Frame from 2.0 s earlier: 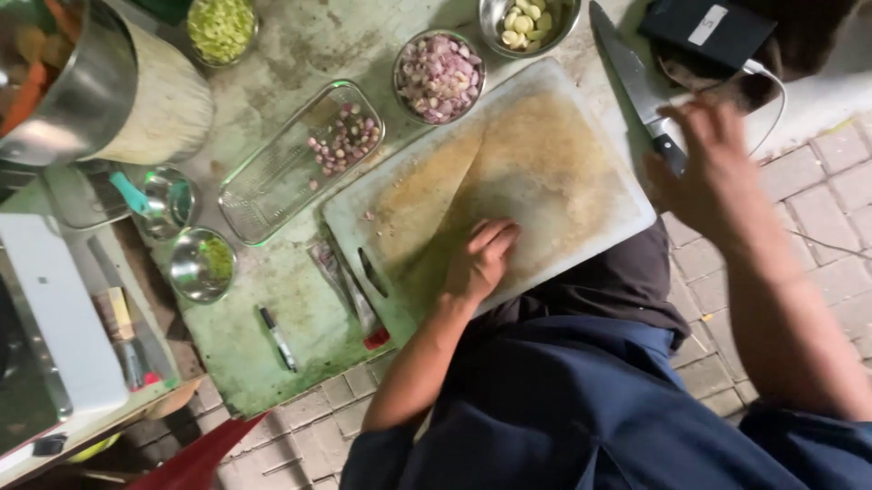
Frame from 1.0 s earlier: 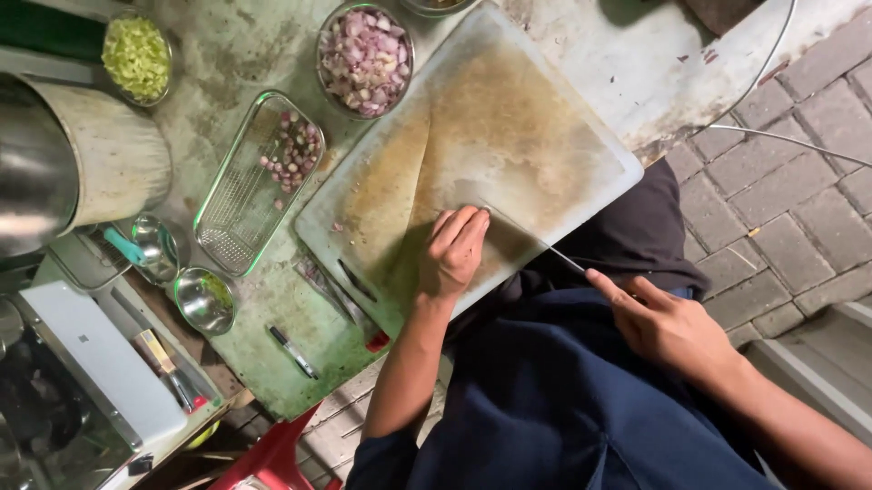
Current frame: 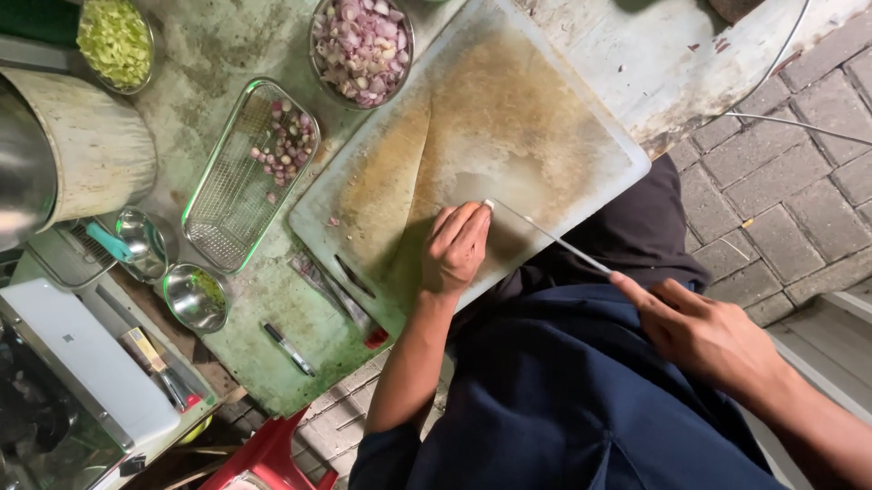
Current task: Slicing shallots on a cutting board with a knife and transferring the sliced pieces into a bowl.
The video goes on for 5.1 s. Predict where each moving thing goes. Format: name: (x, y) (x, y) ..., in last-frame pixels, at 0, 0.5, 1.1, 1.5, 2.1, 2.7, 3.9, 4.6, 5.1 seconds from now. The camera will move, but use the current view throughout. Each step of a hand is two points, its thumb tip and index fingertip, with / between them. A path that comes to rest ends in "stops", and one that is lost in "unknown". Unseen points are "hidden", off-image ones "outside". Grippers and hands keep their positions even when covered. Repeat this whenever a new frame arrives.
chef's knife with black handle: (575, 250) (533, 232) (563, 248) (570, 251) (542, 236) (564, 251) (544, 240) (563, 251) (554, 245)
right hand: (650, 317)/(617, 276) (601, 279)/(559, 246) (630, 306)/(595, 266) (642, 315)/(603, 269) (613, 290)/(577, 253) (641, 305)/(604, 268) (613, 286)/(579, 252) (637, 300)/(601, 264) (625, 299)/(589, 260)

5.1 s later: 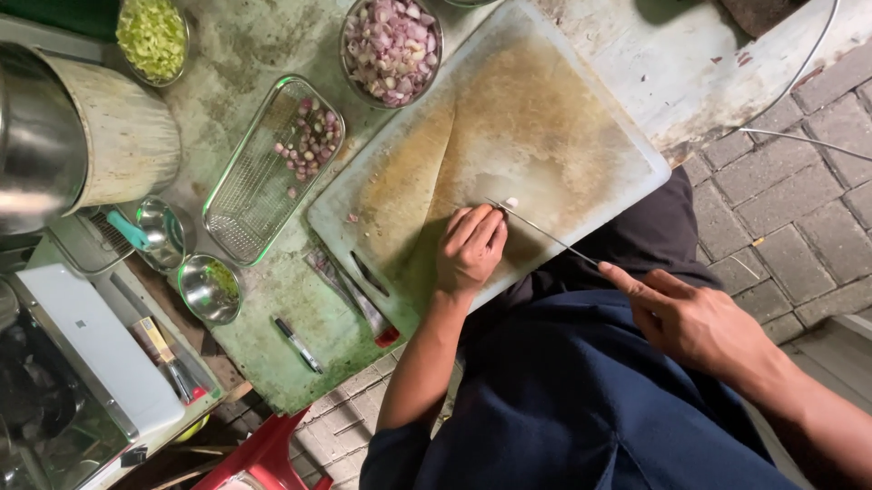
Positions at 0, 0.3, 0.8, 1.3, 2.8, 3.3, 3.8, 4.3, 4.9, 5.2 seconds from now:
chef's knife with black handle: (570, 249) (559, 240) (576, 250) (570, 250) (626, 251) (573, 253) (521, 224) (554, 182) (497, 147) (490, 139)
small peeled shallot: (505, 207) (507, 205) (505, 209) (503, 209) (510, 207) (506, 196) (454, 165) (374, 60) hidden hidden
left hand: (498, 212)/(500, 212) (499, 211)/(501, 211) (496, 213)/(496, 213) (496, 211)/(497, 212) (502, 218)/(502, 195) (511, 207)/(518, 197) (463, 176)/(466, 166) (384, 71)/(379, 62) (381, 89)/(386, 76) (378, 96)/(383, 74)
right hand: (637, 306)/(602, 266) (627, 301)/(593, 256) (649, 308)/(615, 267) (636, 307)/(602, 265) (688, 301)/(669, 256) (626, 287)/(605, 251) (571, 270)/(547, 232) (598, 240)/(579, 195) (544, 191)/(521, 146) (537, 187)/(516, 142)

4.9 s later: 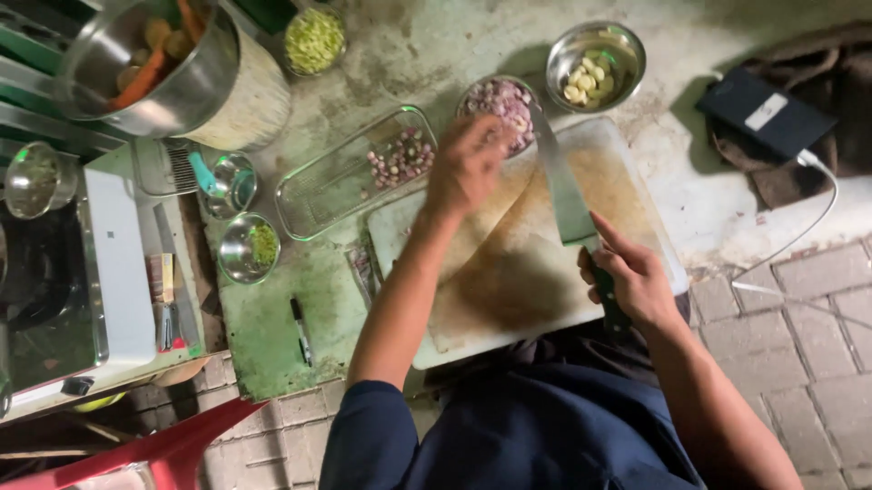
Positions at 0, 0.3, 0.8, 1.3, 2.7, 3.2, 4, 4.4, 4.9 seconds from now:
chef's knife with black handle: (572, 212) (568, 205) (613, 212) (614, 213) (593, 317) (585, 304) (586, 315) (588, 322) (596, 330)
left hand: (496, 140)/(504, 132) (485, 145)/(496, 131) (373, 153)/(383, 152) (399, 155)/(404, 151) (554, 267)/(558, 264) stops
right hand: (600, 258)/(591, 218) (594, 253)/(586, 214) (631, 263)/(635, 220) (630, 262)/(639, 220) (626, 389)/(615, 339) (625, 379)/(605, 329) (621, 390)/(609, 338) (619, 394)/(608, 343) (638, 409)/(622, 355)

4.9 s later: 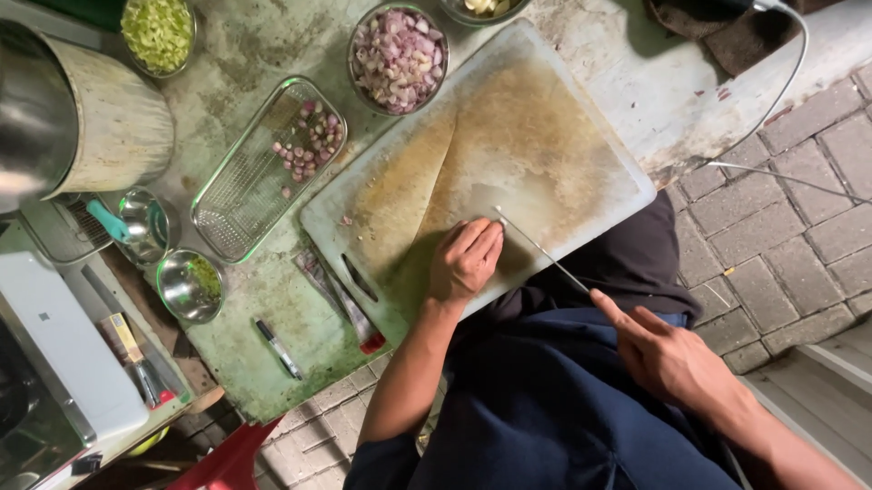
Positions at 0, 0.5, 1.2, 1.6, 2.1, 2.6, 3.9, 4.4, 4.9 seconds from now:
chef's knife with black handle: (565, 271) (539, 251) (550, 264) (568, 269) (545, 260) (561, 271) (636, 272) (606, 255) (559, 273)
left hand: (499, 225)/(502, 224) (494, 224)/(499, 228) (492, 226)/(496, 226) (491, 224)/(495, 234) (490, 224)/(493, 233) (489, 226)/(494, 233) (525, 263)/(516, 210) (493, 220)/(500, 186) (482, 240)/(488, 213)
right hand: (624, 342)/(597, 291) (598, 317)/(568, 267) (606, 329)/(576, 280) (632, 337)/(598, 289) (606, 327)/(576, 278) (625, 331)/(593, 282) (699, 325)/(668, 294) (653, 295)/(631, 259) (607, 303)/(581, 272)

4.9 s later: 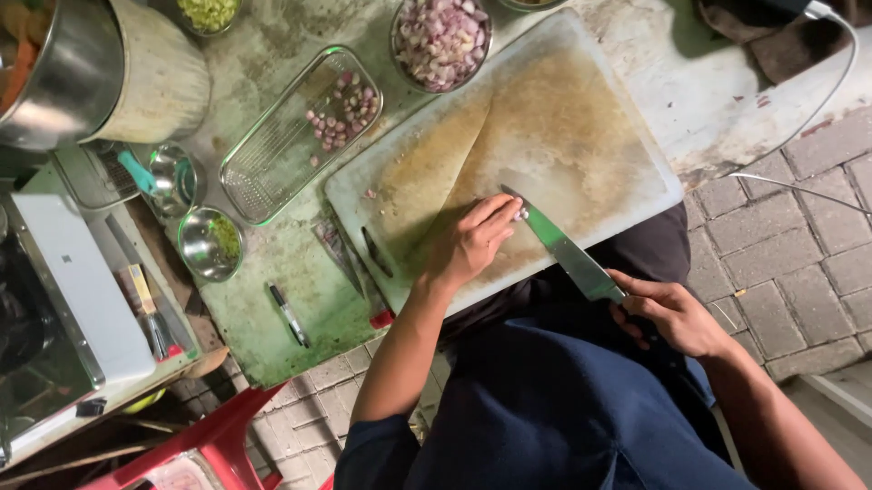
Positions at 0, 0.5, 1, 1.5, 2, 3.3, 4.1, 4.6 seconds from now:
chef's knife with black handle: (580, 268) (553, 266) (511, 174) (583, 185) (587, 166) (596, 127) (574, 249) (556, 231)
small peeled shallot: (522, 212) (510, 213) (443, 84) (432, 30) hidden hidden hidden hidden
left hand: (508, 227)/(519, 200) (510, 224)/(513, 216) (449, 102)/(451, 91) (428, 32)/(436, 21) (380, 28)/(380, 10) (361, 118)/(372, 126) (523, 213)/(527, 209) (521, 204)/(524, 208)
right hand: (627, 301)/(602, 270) (601, 305)/(577, 274) (548, 219)/(529, 189) (613, 230)/(595, 195) (613, 222)/(597, 201) (607, 191)/(593, 152) (629, 310)/(603, 264) (605, 296)/(584, 246)

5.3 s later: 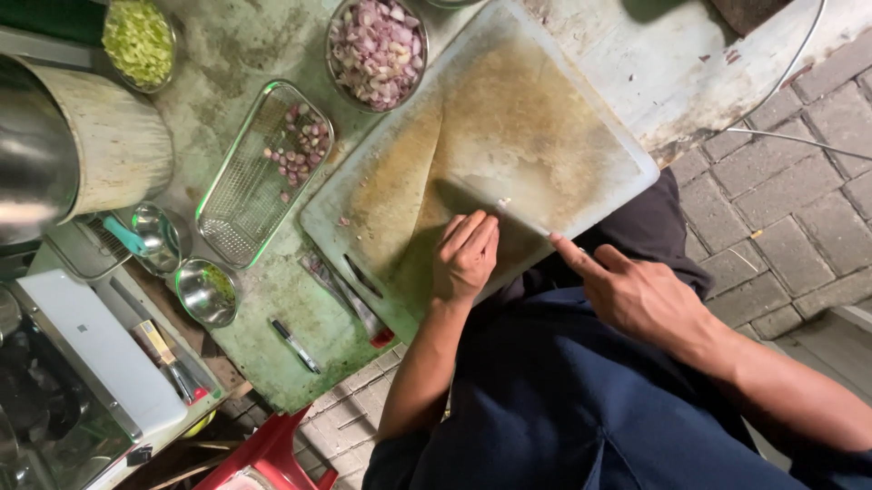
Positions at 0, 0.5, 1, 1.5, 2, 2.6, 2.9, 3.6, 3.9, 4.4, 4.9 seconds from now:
chef's knife with black handle: (529, 223) (544, 243) (536, 237) (516, 225) (537, 238) (510, 210) (538, 240) (527, 226) (545, 245) (507, 213) (536, 243)
right hand: (593, 285)/(555, 241) (600, 303)/(570, 252) (599, 292)/(566, 245) (580, 281)/(545, 233) (605, 297)/(565, 251) (575, 261)/(537, 216) (602, 298)/(565, 250) (587, 275)/(552, 230) (611, 299)/(573, 254) (568, 263)/(530, 217) (596, 298)/(562, 247)

